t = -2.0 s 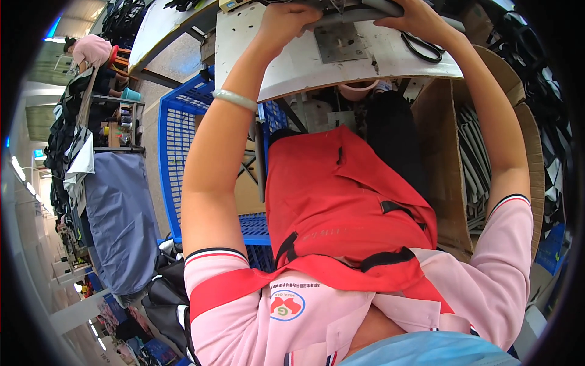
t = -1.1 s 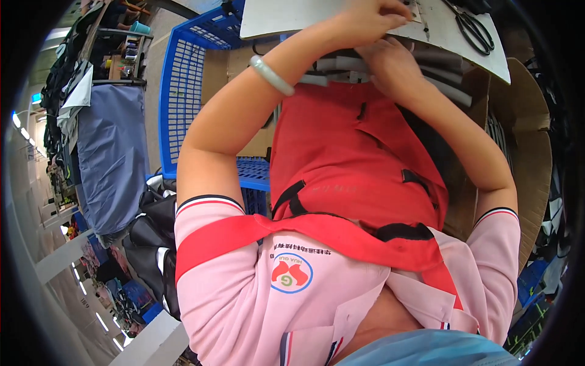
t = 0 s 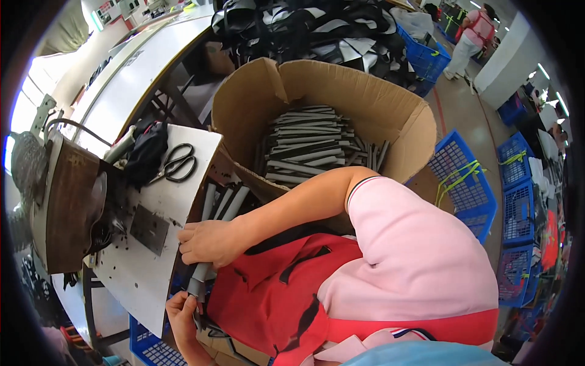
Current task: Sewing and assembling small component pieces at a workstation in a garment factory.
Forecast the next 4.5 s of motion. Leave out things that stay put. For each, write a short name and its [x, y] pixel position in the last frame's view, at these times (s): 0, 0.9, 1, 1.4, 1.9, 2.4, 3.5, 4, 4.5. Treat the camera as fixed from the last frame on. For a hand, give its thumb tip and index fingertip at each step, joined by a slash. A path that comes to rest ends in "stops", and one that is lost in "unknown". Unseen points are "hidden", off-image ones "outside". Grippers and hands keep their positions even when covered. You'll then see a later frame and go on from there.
bundle of grey fabric strips: [216, 224] [233, 241] [254, 217] [263, 216] [259, 222] [252, 211] [253, 207] [258, 217] [261, 217]
long chain of linked grey strips: [197, 316] [217, 336] [218, 317] [224, 318] [226, 325] [218, 316] [219, 308] [224, 307] [229, 303]
left hand: [193, 296]/[196, 302] [92, 299]/[77, 288] [94, 283]/[78, 273] [89, 272]/[74, 267] [94, 290]/[88, 285] [214, 291]/[215, 289] [227, 292]/[230, 291] [231, 299]/[235, 298] [235, 298]/[238, 295]
right hand: [212, 267]/[198, 260] [243, 277]/[224, 277] [246, 271]/[229, 269] [256, 267]/[240, 260] [257, 276]/[242, 270] [245, 263]/[229, 257] [247, 262]/[231, 255] [250, 272]/[237, 263] [256, 270]/[241, 262]

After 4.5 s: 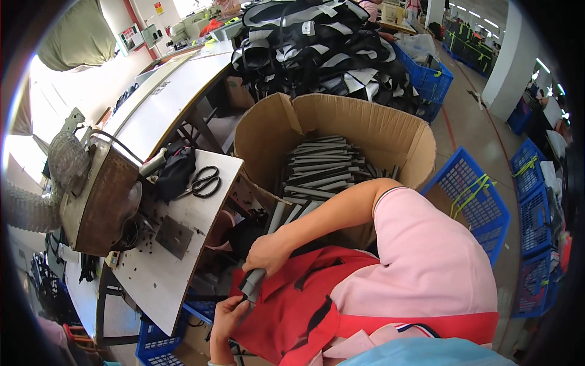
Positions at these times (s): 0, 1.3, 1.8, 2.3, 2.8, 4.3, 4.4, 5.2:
bundle of grey fabric strips: [277, 231] [204, 219] [187, 197] [178, 194] [222, 241] [186, 184] [188, 183] [239, 257]
long chain of linked grey strips: [241, 307] [183, 267] [167, 241] [161, 235] [190, 290] [161, 242] [162, 242] [214, 312]
left hand: [248, 303]/[250, 301] [185, 264]/[187, 262] [168, 239]/[169, 237] [160, 233]/[161, 231] [177, 244]/[178, 249] [161, 235]/[162, 233] [160, 235]/[163, 233] [201, 229]/[201, 228]
right hand: [269, 278]/[256, 270] [211, 237]/[200, 222] [191, 214]/[176, 191] [181, 214]/[177, 194] [207, 259]/[195, 254] [191, 201]/[183, 182] [192, 200]/[184, 182] [227, 285]/[220, 286]

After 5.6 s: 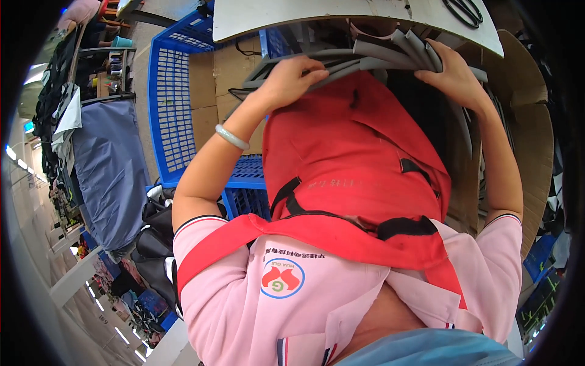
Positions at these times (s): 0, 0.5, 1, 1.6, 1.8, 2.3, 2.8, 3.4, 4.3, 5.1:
bundle of grey fabric strips: [425, 57] [430, 59] [472, 27] outside outside [491, 52] [455, 91] [519, 118] [495, 113] hidden
long chain of linked grey strips: [329, 71] [317, 97] [327, 85] [326, 73] [322, 78] [324, 70] [333, 75] [339, 75] [336, 80] [335, 97]
left hand: [326, 68]/[323, 64] [348, 73]/[341, 68] outside outside outside outside outside outside outside [404, 83]/[406, 78]
right hand: [420, 72]/[423, 40] [421, 75]/[419, 42] [460, 35]/[457, 15] outside outside [487, 27]/[481, 26] [445, 89]/[435, 75] [515, 136]/[524, 129] [497, 122]/[503, 113] [451, 98]/[440, 118]

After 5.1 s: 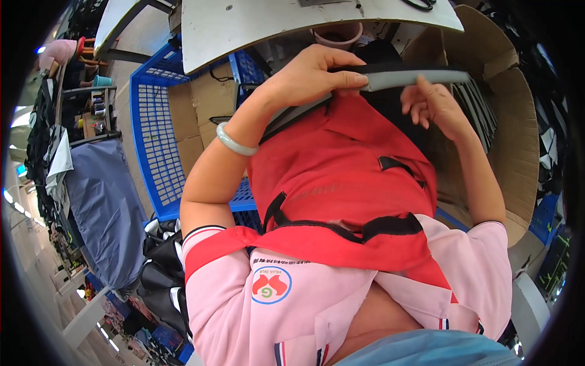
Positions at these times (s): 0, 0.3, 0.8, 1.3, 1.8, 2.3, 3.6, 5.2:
long chain of linked grey strips: [302, 110] [280, 122] [284, 102] [283, 100] [280, 106] [264, 125] [281, 100] [272, 88]
bundle of grey fabric strips: hidden hidden hidden hidden outside [336, 50] [424, 26] outside
left hand: [363, 81]/[366, 76] [379, 82]/[380, 76] outside outside outside [356, 0]/[352, 4] [323, 32]/[321, 25] outside
right hand: [415, 84]/[409, 107] [395, 101]/[384, 58] outside outside outside [285, 79]/[277, 71] [376, 30]/[367, 7] outside

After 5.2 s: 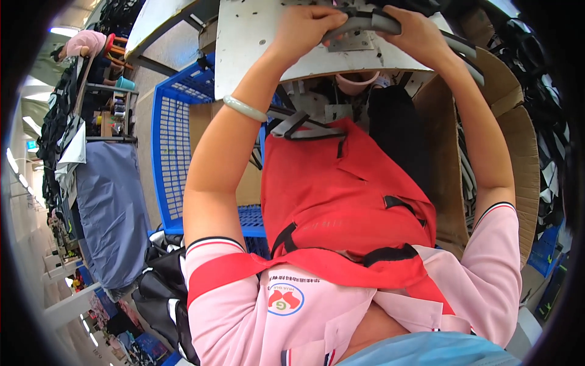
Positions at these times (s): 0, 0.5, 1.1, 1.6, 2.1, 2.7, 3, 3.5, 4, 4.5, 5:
long chain of linked grey strips: [297, 126] [295, 121] [328, 123] [359, 123] [311, 153] [322, 30] [313, 30] [288, 72] [329, 111] [328, 59] [328, 23]
bundle of grey fabric strips: [425, 35] [415, 23] [437, 87] [468, 95] [435, 70] [429, 29] [419, 22] [410, 39] [407, 90] [430, 43] [429, 17]
left hand: [347, 18]/[349, 20] [333, 5]/[329, 10] [328, 63]/[329, 54] [359, 72]/[371, 33] [357, 67]/[355, 69] [348, 16]/[349, 18] [342, 10]/[345, 14] [332, 12]/[331, 20] [331, 98]/[328, 96] [345, 54]/[340, 53] [343, 14]/[340, 16]
right hand: [386, 32]/[387, 9] [385, 26]/[393, 9] [399, 88]/[395, 69] [439, 91]/[439, 64] [407, 76]/[404, 46] [388, 31]/[391, 5] [389, 28]/[397, 8] [392, 50]/[396, 25] [389, 97]/[379, 77] [421, 60]/[418, 19] [413, 34]/outside

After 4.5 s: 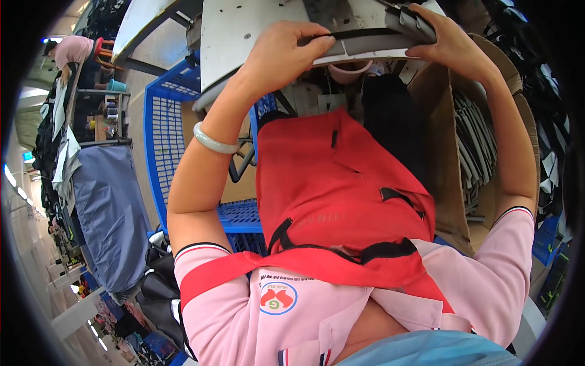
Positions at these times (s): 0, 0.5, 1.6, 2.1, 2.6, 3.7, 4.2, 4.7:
long chain of linked grey strips: [315, 49] [314, 13] [278, 154] [311, 79] [320, 10] [307, 1] [261, 40] [266, 49]
bundle of grey fabric strips: [422, 29] [420, 2] [395, 89] [423, 52] [438, 15] [438, 20] [456, 78] [481, 138]
left hand: [331, 43]/[327, 43] [328, 2]/[326, 5] [369, 43]/[361, 48] [325, 73]/[326, 75] [322, 8]/[318, 8] outside [273, 17]/[276, 24] [268, 37]/[268, 39]
right hand: [413, 47]/[408, 4] [404, 21]/outside [340, 108]/[335, 100] [414, 67]/[414, 30] [412, 24]/[405, 3] [407, 8]/outside [463, 34]/[449, 28] [478, 135]/[467, 116]

